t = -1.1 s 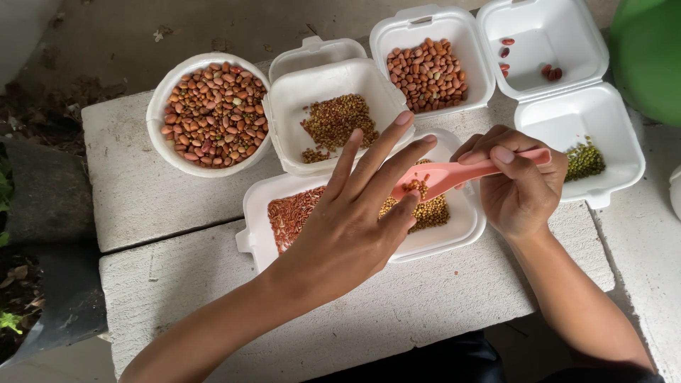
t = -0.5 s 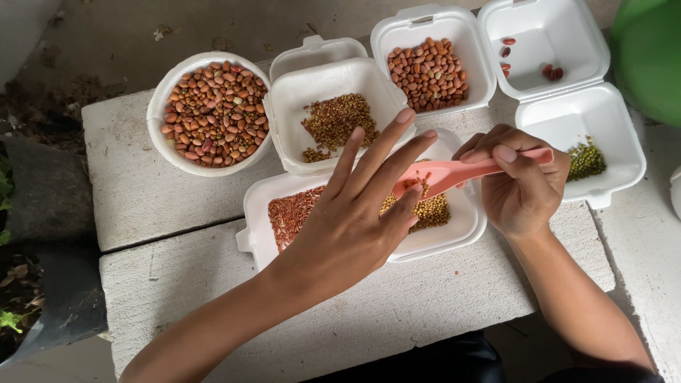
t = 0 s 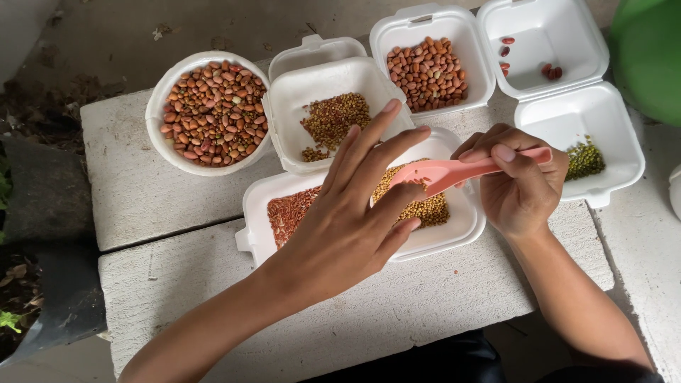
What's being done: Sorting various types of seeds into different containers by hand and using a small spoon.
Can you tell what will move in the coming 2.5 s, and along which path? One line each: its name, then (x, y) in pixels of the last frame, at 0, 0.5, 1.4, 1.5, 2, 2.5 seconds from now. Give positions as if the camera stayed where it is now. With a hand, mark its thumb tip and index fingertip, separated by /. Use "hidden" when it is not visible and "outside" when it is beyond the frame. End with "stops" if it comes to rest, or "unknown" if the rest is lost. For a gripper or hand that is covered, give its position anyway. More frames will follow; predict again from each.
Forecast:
left hand: (419, 209)/(416, 199) (411, 194)/(398, 209) (414, 195)/(398, 202) (416, 193)/(393, 203) (413, 201)/(400, 209) (419, 207)/(419, 198)

